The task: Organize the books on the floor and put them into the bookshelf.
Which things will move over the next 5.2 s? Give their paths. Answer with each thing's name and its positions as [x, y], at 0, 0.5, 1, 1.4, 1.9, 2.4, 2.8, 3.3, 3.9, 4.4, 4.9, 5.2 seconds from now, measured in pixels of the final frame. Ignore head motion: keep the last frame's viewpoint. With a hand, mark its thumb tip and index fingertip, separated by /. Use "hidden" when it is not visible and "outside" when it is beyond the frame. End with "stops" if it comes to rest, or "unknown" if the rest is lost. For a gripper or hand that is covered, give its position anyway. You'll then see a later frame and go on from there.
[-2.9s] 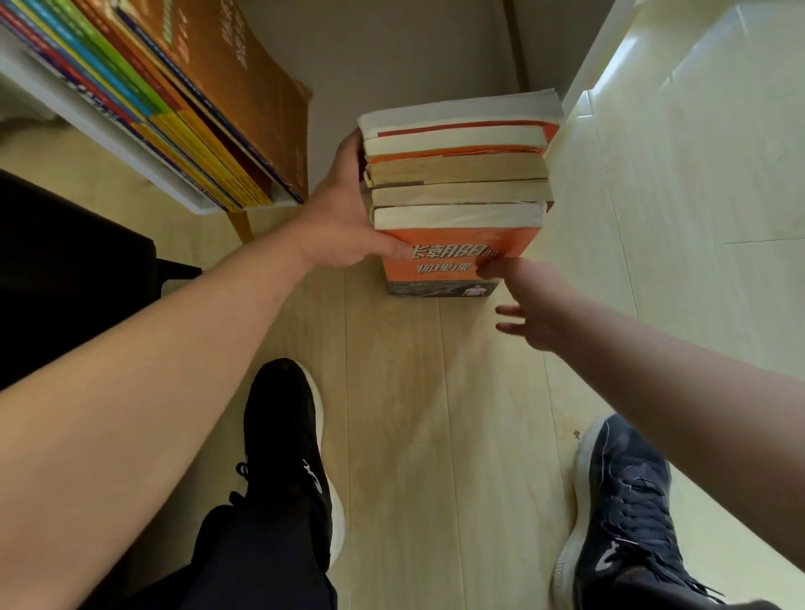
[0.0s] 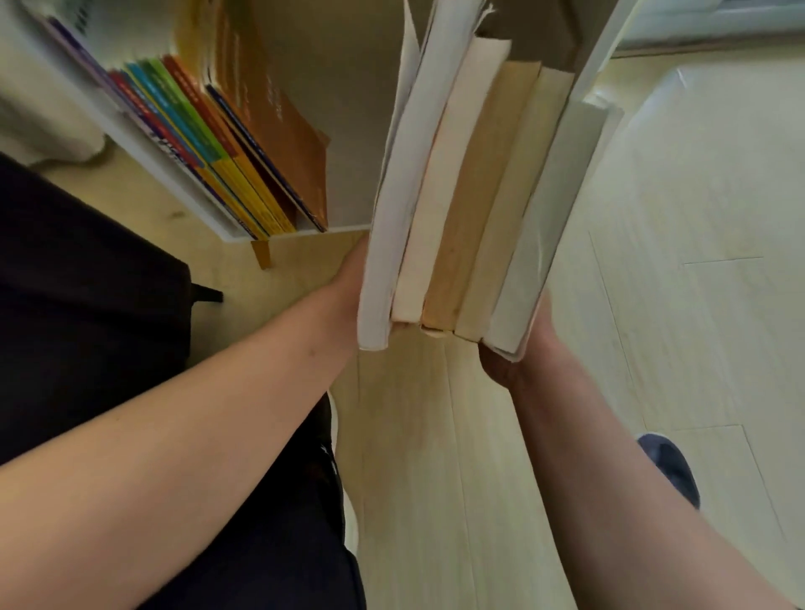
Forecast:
stack of five thick books: hidden hidden [375, 112] [357, 114] [330, 79] [336, 68] [363, 71] [342, 70] [261, 64] [256, 76] [277, 95] [284, 94]
thin orange textbook: [274, 132] [274, 132] [274, 132] [274, 132] [274, 132] [264, 99] [274, 96] [270, 172] [263, 280] [301, 305] [384, 266] [421, 192]
thin booklets with dark blue spine: [258, 153] [258, 153] [258, 153] [258, 153] [258, 153] [231, 112] [243, 107] [229, 193] [233, 275] [277, 305] [357, 268] [385, 195]

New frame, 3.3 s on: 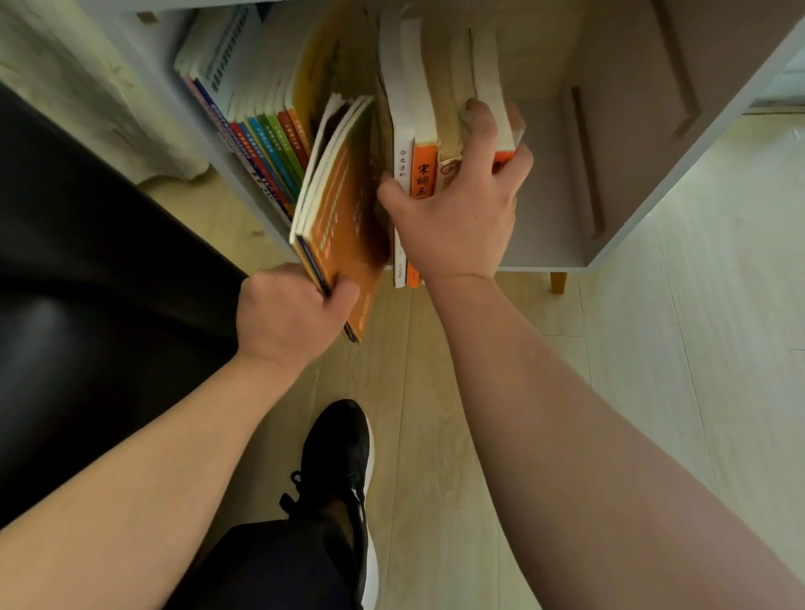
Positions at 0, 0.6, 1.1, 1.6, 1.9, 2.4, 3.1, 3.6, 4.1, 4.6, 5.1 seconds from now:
stack of five thick books: [438, 132] [346, 123] [346, 135] [368, 151] [382, 151] [377, 90] stops
thin orange textbook: [350, 214] [320, 315] [354, 344] [445, 316] [497, 246] [492, 168] [452, 141] [448, 156] [451, 160] [450, 162] [454, 153]
thin booklets with dark blue spine: [311, 233] [295, 310] [335, 344] [420, 318] [462, 249] [440, 188] [442, 150] [434, 167] [433, 177] [441, 164] [445, 160]
left hand: [344, 271]/[317, 310] [318, 331]/[295, 370] [342, 364]/[310, 398] [425, 341]/[396, 363] [476, 268]/[453, 295] [459, 216]/[459, 250] [448, 219]/[443, 238] [447, 161]/[434, 106] [443, 151]/[430, 93] [444, 155]/[431, 92] [445, 163]/[441, 92]
right hand: [382, 176]/[465, 107] [321, 151]/[391, 89] [332, 171]/[436, 88] [452, 105]/[426, 132] [426, 91]/[429, 103] [521, 160]/[534, 145] [454, 166]/[448, 162] [444, 189]/[444, 178] [431, 248]/[447, 199] [443, 246]/[456, 190] [441, 231]/[469, 165]

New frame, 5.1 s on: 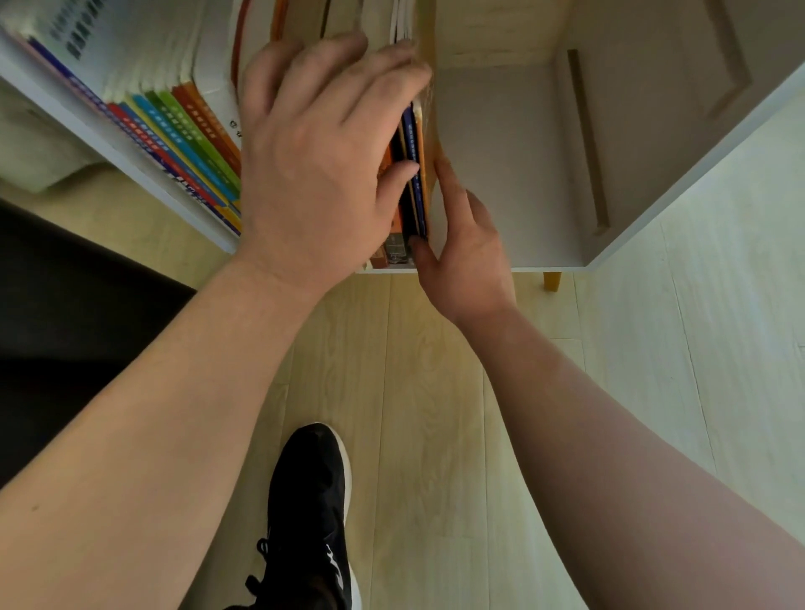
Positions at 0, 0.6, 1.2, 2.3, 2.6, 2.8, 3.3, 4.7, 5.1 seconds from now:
thin orange textbook: [428, 138] [425, 147] [429, 159] hidden hidden hidden hidden hidden hidden
thin booklets with dark blue spine: [413, 151] [418, 115] stops
left hand: [414, 154]/[405, 56] [403, 159]/[388, 67] [419, 148]/[383, 66] [630, 412]/[636, 284] unknown
right hand: [416, 233]/[448, 152] [428, 231]/[452, 157] [422, 221]/[452, 180] unknown

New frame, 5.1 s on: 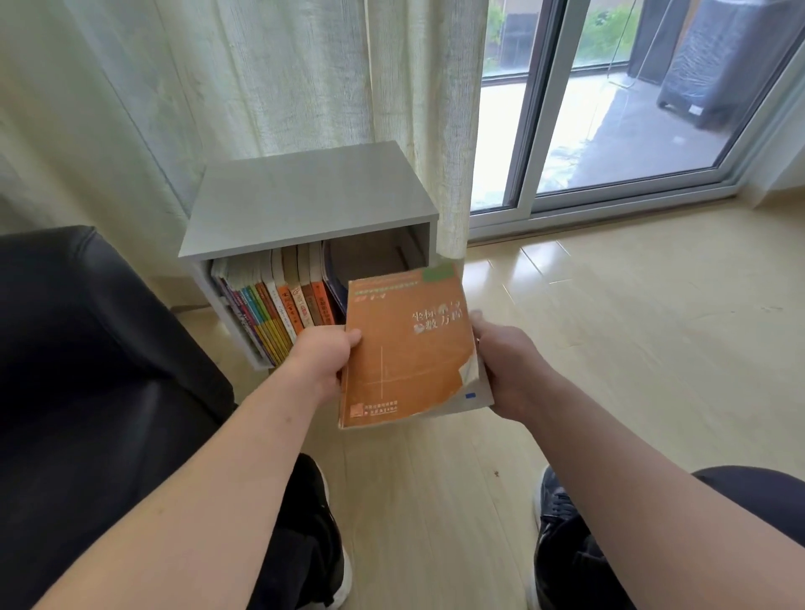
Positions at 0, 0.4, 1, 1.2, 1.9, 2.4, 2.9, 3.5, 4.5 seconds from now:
thin orange textbook: [413, 346] [402, 365] [365, 282] [379, 273] [349, 299] stops
left hand: [359, 329]/[364, 335] [366, 360]/[364, 354] [366, 281]/[365, 290] [368, 276]/[365, 291] [348, 296]/[325, 257] [341, 292]/[325, 257] [345, 296]/[334, 267] [493, 335]/[467, 327] outside
right hand: [468, 319]/[436, 331] [445, 353]/[436, 354] [362, 362]/[381, 329] [388, 323]/[391, 314] [362, 344]/[361, 327] [360, 342]/[361, 322] [377, 337]/[382, 320] [546, 311]/[535, 310] outside

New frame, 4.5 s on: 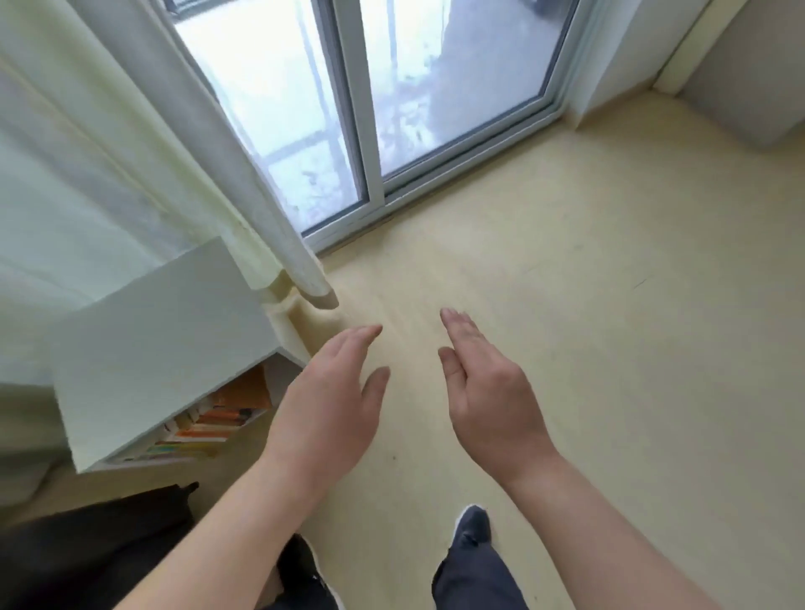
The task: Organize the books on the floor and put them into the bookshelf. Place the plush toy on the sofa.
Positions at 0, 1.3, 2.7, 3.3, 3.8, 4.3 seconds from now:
left hand: [389, 370]/[385, 318] outside outside outside outside outside
right hand: [448, 352]/[447, 313] outside outside outside outside outside

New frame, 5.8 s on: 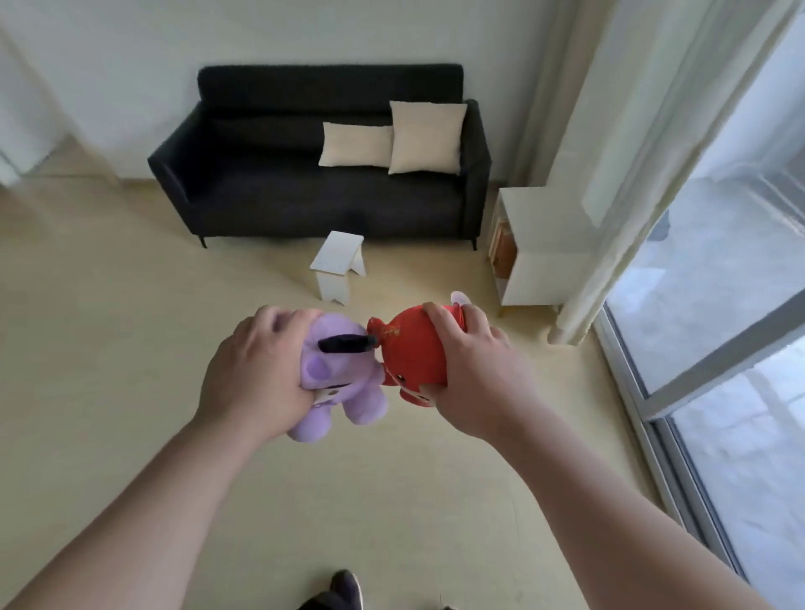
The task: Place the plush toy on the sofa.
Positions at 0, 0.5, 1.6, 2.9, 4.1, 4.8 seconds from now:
purple plush toy: [331, 371] [225, 196] [226, 84] [256, 75] [276, 124] [281, 122]
red plush toy: [421, 352] [294, 188] [267, 83] [291, 77] [300, 122] [302, 116]
left hand: [319, 382]/[319, 318] [212, 202]/[218, 167] [222, 86]/[226, 72] [255, 75]/[256, 64] [269, 124]/[275, 117] [276, 121]/[280, 113]
right hand: [415, 381]/[426, 300] [282, 196]/[294, 147] [257, 80]/[269, 60] [284, 76]/[293, 58] [300, 119]/[300, 110] [302, 118]/[306, 104]

